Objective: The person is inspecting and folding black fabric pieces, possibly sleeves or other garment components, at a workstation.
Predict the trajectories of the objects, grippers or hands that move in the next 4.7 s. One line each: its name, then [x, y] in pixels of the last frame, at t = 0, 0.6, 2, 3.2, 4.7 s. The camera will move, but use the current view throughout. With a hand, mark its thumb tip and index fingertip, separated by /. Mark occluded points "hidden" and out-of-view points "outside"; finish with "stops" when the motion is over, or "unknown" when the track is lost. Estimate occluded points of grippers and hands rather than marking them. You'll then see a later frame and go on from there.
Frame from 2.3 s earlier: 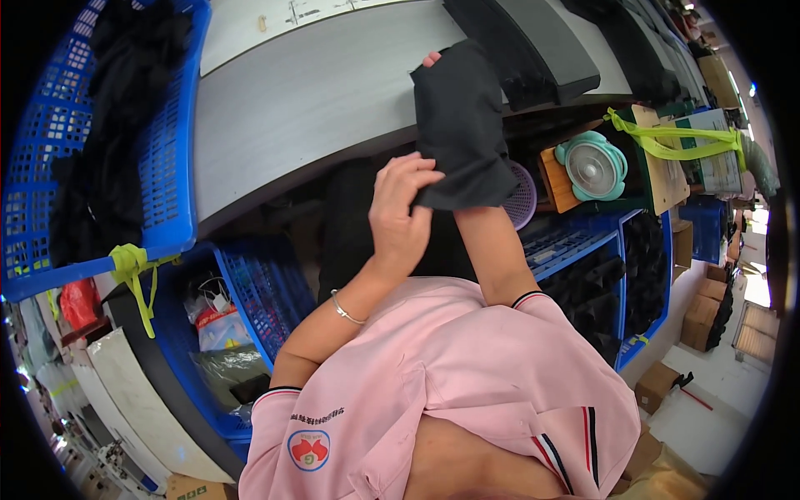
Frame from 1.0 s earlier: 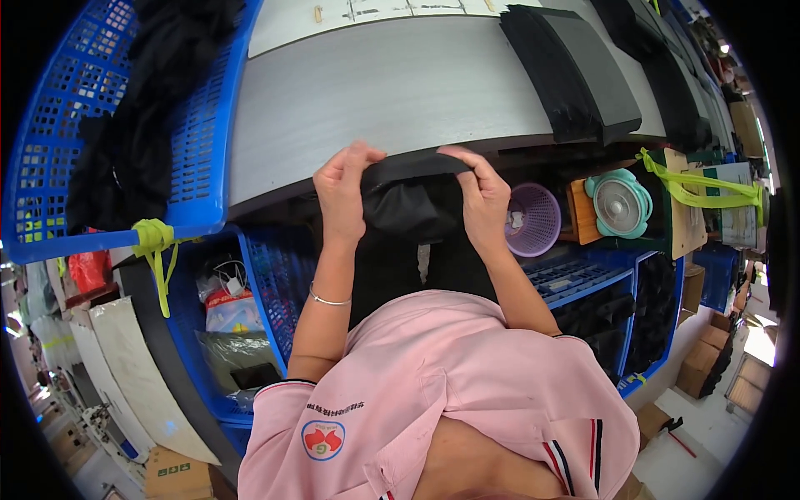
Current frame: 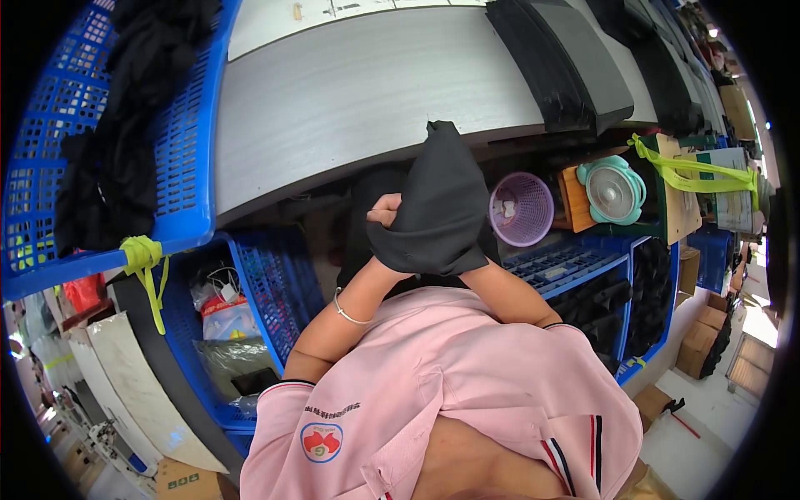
black fabric pouch with strap: [438, 206] [377, 180] [400, 230] [363, 137] [408, 89]
left hand: [413, 222]/[427, 213] [403, 201]/[391, 172] [408, 220]/[405, 186] [350, 196]/[351, 164] [413, 173]/[402, 161]
right hand: [399, 205]/[395, 208] [392, 217]/[380, 208] [471, 144]/[457, 143] [460, 90]/[458, 75] [408, 152]/[418, 140]

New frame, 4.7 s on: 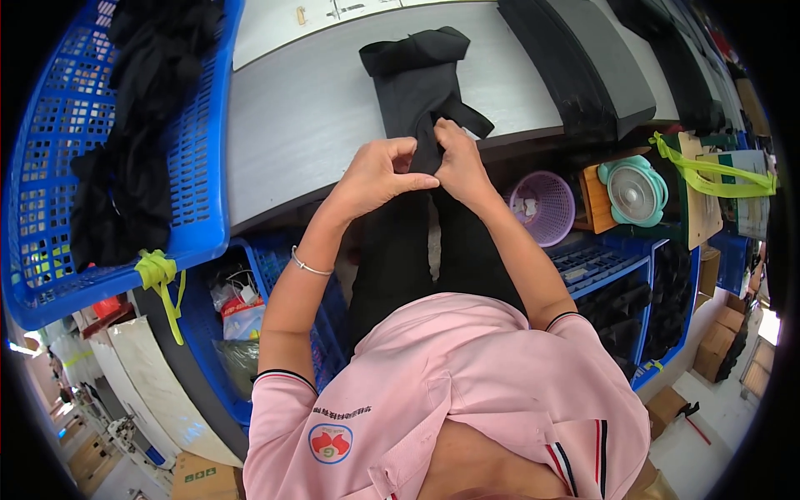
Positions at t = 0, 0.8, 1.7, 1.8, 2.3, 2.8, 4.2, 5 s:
black fabric pouch with strap: [418, 94] [366, 75] [366, 80] [368, 79] [357, 77] [357, 77] [391, 88] [442, 134]
gray panel with black fabric edges: [605, 56] [605, 56] [605, 56] [605, 56] [599, 43] [422, 183] hidden [459, 231]
left hand: [426, 182]/[415, 170] [358, 126]/[328, 111] [337, 84]/[331, 83] [338, 87]/[327, 80] [408, 167]/[393, 136] [403, 224]/[453, 175] [428, 186]/[450, 169] [434, 214]/[411, 160]
right hand: [421, 158]/[431, 145] [402, 122]/[421, 118] [495, 103]/[503, 84] [558, 71]/[586, 55] [591, 78]/[597, 82] [461, 246]/[459, 235] [420, 167]/[420, 147] [469, 153]/[446, 135]

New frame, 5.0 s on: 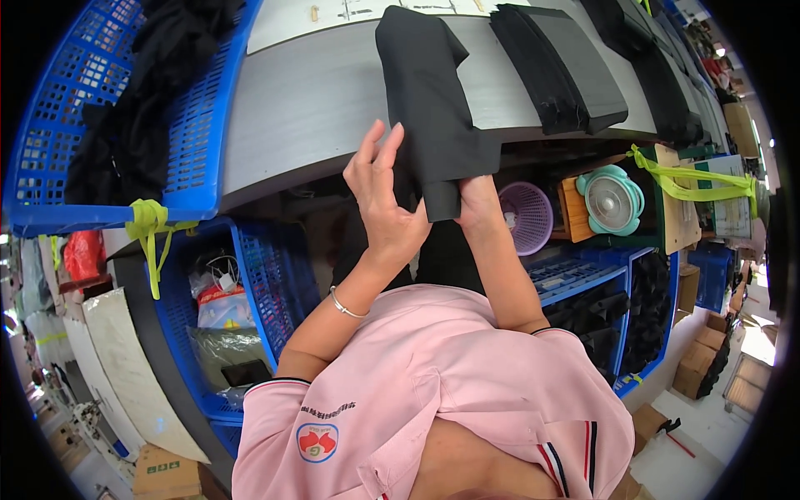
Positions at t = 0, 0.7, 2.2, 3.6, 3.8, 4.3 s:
black fabric pouch with strap: [431, 106] [431, 115] [399, 93] [418, 208] [417, 220] [422, 209]
left hand: [419, 185]/[402, 130] [422, 198]/[427, 148] [409, 192]/[416, 193] [383, 199]/[391, 189] [404, 213]/[402, 197] [389, 199]/[387, 186]
right hand: [453, 134]/[434, 120] [450, 142]/[433, 136] [389, 171]/[390, 157] [440, 205]/[433, 198] [435, 203]/[458, 200] [459, 234]/[452, 220]

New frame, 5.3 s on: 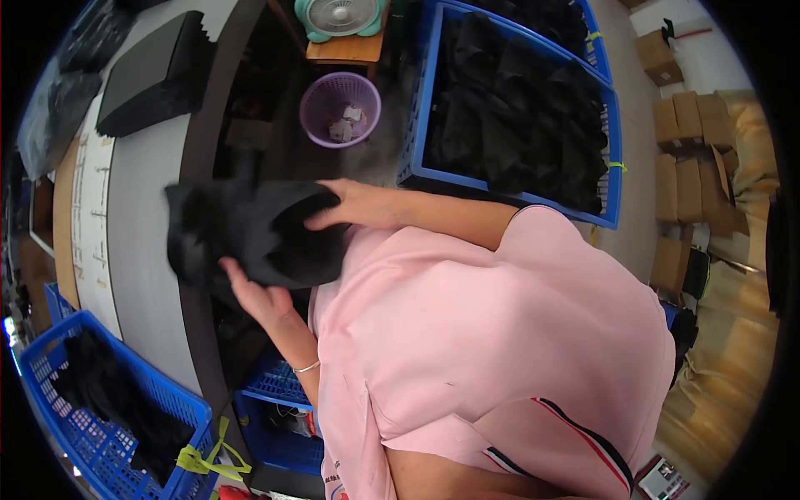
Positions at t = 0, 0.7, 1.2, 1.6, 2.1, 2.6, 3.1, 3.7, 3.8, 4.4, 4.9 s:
black fabric pouch with strap: hidden hidden hidden [134, 344] [156, 266] [164, 227] [192, 228] [179, 301] [186, 311] [205, 303] [244, 255]
left hand: [218, 264]/[233, 235] [206, 309]/[203, 293] [130, 373]/[127, 380] [148, 346]/[145, 352] [168, 291]/[146, 313] [201, 246]/[189, 238] [263, 243]/[254, 233] [140, 312]/[146, 308] [136, 328]/[139, 321] [157, 308]/[162, 289] [218, 275]/[214, 253]
right hand: [314, 219]/[300, 202] [564, 152]/[562, 150] [475, 77]/[489, 63] [234, 216]/[203, 205] [168, 245]/[169, 245] [229, 244]/[217, 246] [163, 228]/[154, 228] [235, 308]/[231, 301] [255, 298]/[251, 290] [156, 269]/[165, 273] [236, 321]/[252, 319]

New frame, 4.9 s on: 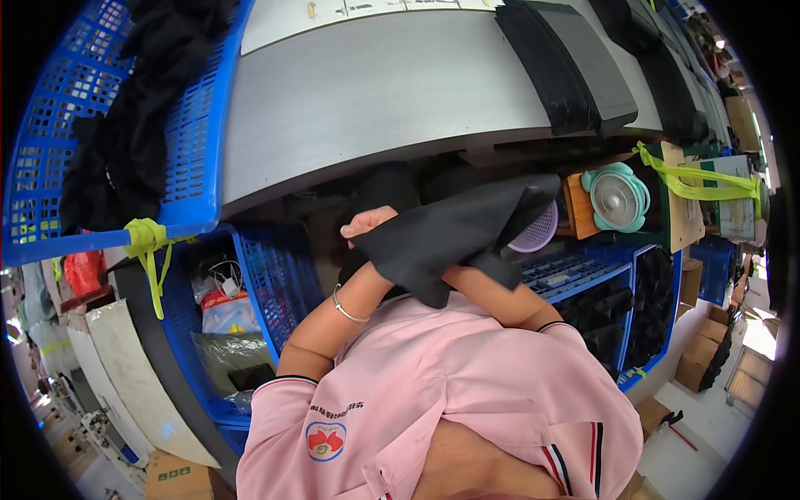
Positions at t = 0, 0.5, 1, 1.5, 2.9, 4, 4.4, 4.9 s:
black fabric pouch with strap: [450, 234] [361, 221] [383, 225] [372, 197] [384, 101] [369, 77] stops
left hand: [440, 224]/[453, 206] [393, 198]/[383, 156] [408, 193]/[401, 152] [409, 178]/[400, 141] [345, 121]/[365, 117] [362, 118]/[349, 106] [373, 121]/[364, 108] [337, 121]/[313, 92]
right hand: [346, 222]/[354, 237] [442, 194]/[432, 203] [459, 170]/[439, 171] [436, 177]/[450, 141] [412, 133]/[419, 118] [455, 110]/[458, 107] [430, 120]/[434, 126] [553, 88]/[577, 78]

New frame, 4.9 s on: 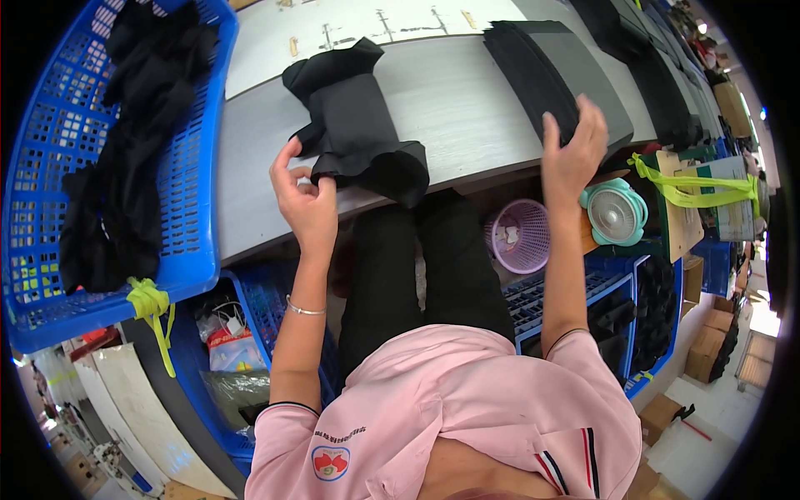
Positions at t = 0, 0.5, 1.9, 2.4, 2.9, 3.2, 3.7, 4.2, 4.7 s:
black fabric pouch with strap: [355, 122] [351, 122] [351, 122] [338, 124] [368, 153] [393, 162] [442, 150] [442, 165] [432, 166]
gray panel with black fabric edges: [578, 77] [585, 79] [437, 247] [407, 208] [423, 221] [432, 229] [447, 243] [444, 247] [434, 247]
left hand: [328, 171]/[301, 143] [340, 191]/[286, 179] [370, 217]/[365, 193] [337, 200]/[331, 167] [404, 252]/[446, 215] [425, 276]/[455, 234] [424, 238]/[394, 193] [417, 252]/[423, 215] [418, 256]/[415, 214]
right hand: [547, 119]/[572, 106] [578, 92]/[581, 94] [471, 291]/[468, 266] [441, 258]/[440, 220] [411, 233]/[412, 226] [418, 215]/[421, 209] [452, 182]/[440, 165] [455, 194]/[441, 178] [457, 179]/[434, 170]

